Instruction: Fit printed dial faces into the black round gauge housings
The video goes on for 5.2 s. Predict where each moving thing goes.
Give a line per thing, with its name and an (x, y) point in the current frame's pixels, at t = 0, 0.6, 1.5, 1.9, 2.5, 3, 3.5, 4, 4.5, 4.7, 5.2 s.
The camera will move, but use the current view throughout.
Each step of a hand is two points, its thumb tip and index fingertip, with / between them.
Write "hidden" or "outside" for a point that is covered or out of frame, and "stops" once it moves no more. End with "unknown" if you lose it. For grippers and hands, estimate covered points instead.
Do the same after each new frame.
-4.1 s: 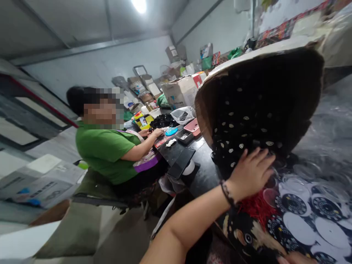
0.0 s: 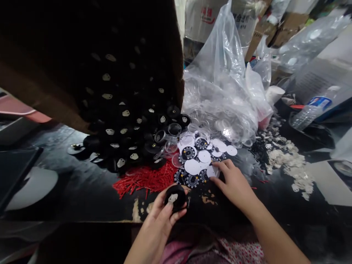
black round gauge housing: (175, 198) (173, 193) (185, 201) (156, 209) (162, 196) (166, 197) (177, 192) (178, 198) (181, 194) (186, 191) (186, 190)
black printed dial face: (212, 172) (189, 194) (189, 200) (157, 208) (162, 194) (167, 196) (179, 194) (180, 194) (182, 195) (183, 193) (186, 189)
left hand: (170, 197)/(173, 187) (162, 191)/(172, 179) (188, 204)/(187, 190) (161, 212)/(159, 199) (162, 195)/(164, 188) (164, 197)/(163, 184) (180, 197)/(178, 186) (180, 203)/(179, 192) (177, 197)/(180, 188) (184, 195)/(185, 186) (178, 188)/(185, 182)
right hand: (215, 176)/(214, 164) (194, 192)/(189, 187) (191, 196)/(194, 193) (177, 194)/(175, 193) (180, 189)/(178, 190) (186, 190)/(187, 194) (188, 195)/(187, 201) (188, 201)/(193, 212) (187, 194)/(186, 198) (192, 193)/(190, 195) (219, 140)/(216, 138)

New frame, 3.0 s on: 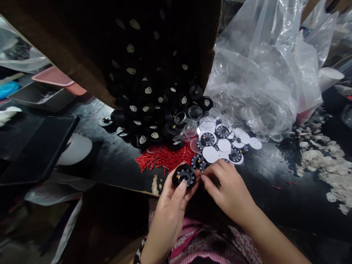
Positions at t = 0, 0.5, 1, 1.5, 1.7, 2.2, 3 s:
black round gauge housing: (184, 178) (195, 176) (195, 181) (198, 179) (203, 176) (203, 175) (203, 187)
black printed dial face: (185, 177) (196, 178) (197, 178) (199, 179) (200, 178) (203, 174) hidden
clear round plastic cover: hidden hidden hidden hidden hidden (244, 131) (204, 188)
left hand: (182, 178)/(181, 165) (198, 181)/(196, 170) (197, 187)/(197, 176) (194, 180)/(196, 173) (201, 180)/(202, 171) (196, 172)/(202, 167) (210, 188)/(209, 172)
right hand: (204, 176)/(204, 180) (206, 180)/(206, 187) (205, 186)/(211, 198) (205, 180)/(204, 184) (209, 180)/(208, 181) (243, 129)/(239, 127) (206, 165)/(207, 182)

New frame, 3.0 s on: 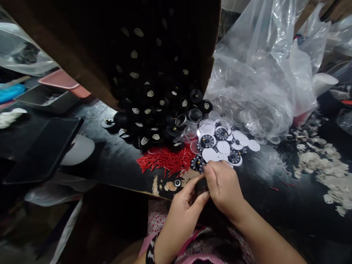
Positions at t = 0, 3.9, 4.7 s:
black round gauge housing: hidden (172, 180) (191, 179)
black printed dial face: hidden (200, 171) (195, 179)
left hand: (208, 188)/(208, 172) (159, 180)/(176, 171) (188, 182)/(190, 170)
right hand: (204, 165)/(206, 182) (204, 177)/(202, 168) (201, 175)/(200, 173)

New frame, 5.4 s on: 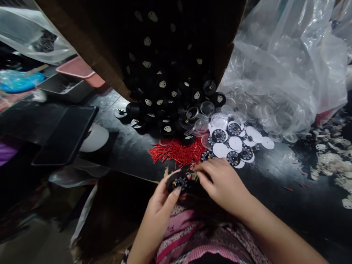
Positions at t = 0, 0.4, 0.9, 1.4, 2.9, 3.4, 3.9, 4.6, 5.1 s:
black round gauge housing: (178, 183) (169, 177) (182, 175) (196, 171) (195, 170) (195, 169) (206, 178) (210, 180) (210, 180)
black printed dial face: (179, 183) (170, 177) (183, 175) (197, 172) (196, 170) (196, 169) (201, 174) (211, 182) hidden
clear round plastic cover: hidden hidden (207, 141) (207, 141) (208, 141) (218, 123) (208, 177) (212, 182) (212, 185)
left hand: (181, 186)/(180, 173) (171, 177)/(173, 169) (181, 177)/(182, 165) (199, 174)/(199, 163) (187, 169)/(190, 161) (187, 168)/(192, 160) (210, 180)/(209, 162) (213, 182)/(213, 168) (213, 185)/(213, 168)
right hand: (198, 177)/(195, 176) (188, 170)/(189, 171) (202, 173)/(205, 178) (206, 175)/(204, 179) (210, 147)/(207, 135) (217, 134)/(212, 127) (213, 162)/(210, 170) (213, 161)/(208, 171) (215, 168)/(207, 170)

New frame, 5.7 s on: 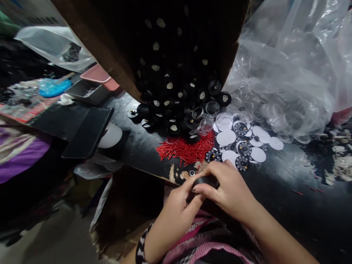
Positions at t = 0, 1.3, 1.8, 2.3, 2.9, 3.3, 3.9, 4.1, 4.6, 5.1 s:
black round gauge housing: hidden (202, 171) (205, 176) (206, 180) (204, 179) (203, 171) (208, 174) (208, 177) (174, 174) (177, 180)
black printed dial face: hidden (246, 160) (246, 160) (248, 162) (248, 164) (224, 167) (214, 174) (213, 177) (174, 173) (174, 179)
left hand: (203, 190)/(205, 171) (197, 174)/(192, 153) (204, 175)/(205, 164) (197, 171)/(208, 170) (196, 172)/(207, 170) (195, 169)/(202, 162) (205, 179)/(205, 165) (209, 183)/(209, 168) (175, 174)/(175, 166) (177, 177)/(177, 167)
right hand: (194, 185)/(202, 180) (205, 176)/(204, 166) (241, 166)/(242, 153) (245, 161)/(243, 154) (243, 163)/(244, 158) (227, 169)/(223, 163) (216, 170)/(221, 171) (215, 175)/(221, 175) (200, 167)/(200, 169) (197, 168)/(199, 169)

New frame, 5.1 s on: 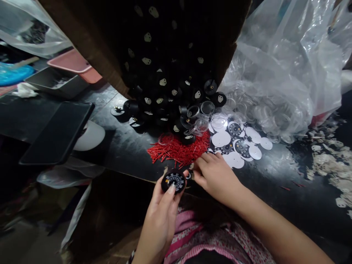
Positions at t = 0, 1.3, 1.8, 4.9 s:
black round gauge housing: (174, 182) (203, 174) (205, 177) hidden
black printed dial face: (174, 182) (214, 178) hidden hidden
red gauge needle: (190, 170) (209, 180) (211, 183) hidden
left hand: (174, 179)/(173, 168) (207, 181)/(205, 168) (207, 184)/(206, 169) (161, 208)/(166, 193)
right hand: (194, 169)/(196, 170) (213, 179)/(215, 187) (217, 182)/(219, 191) (210, 170)/(205, 172)

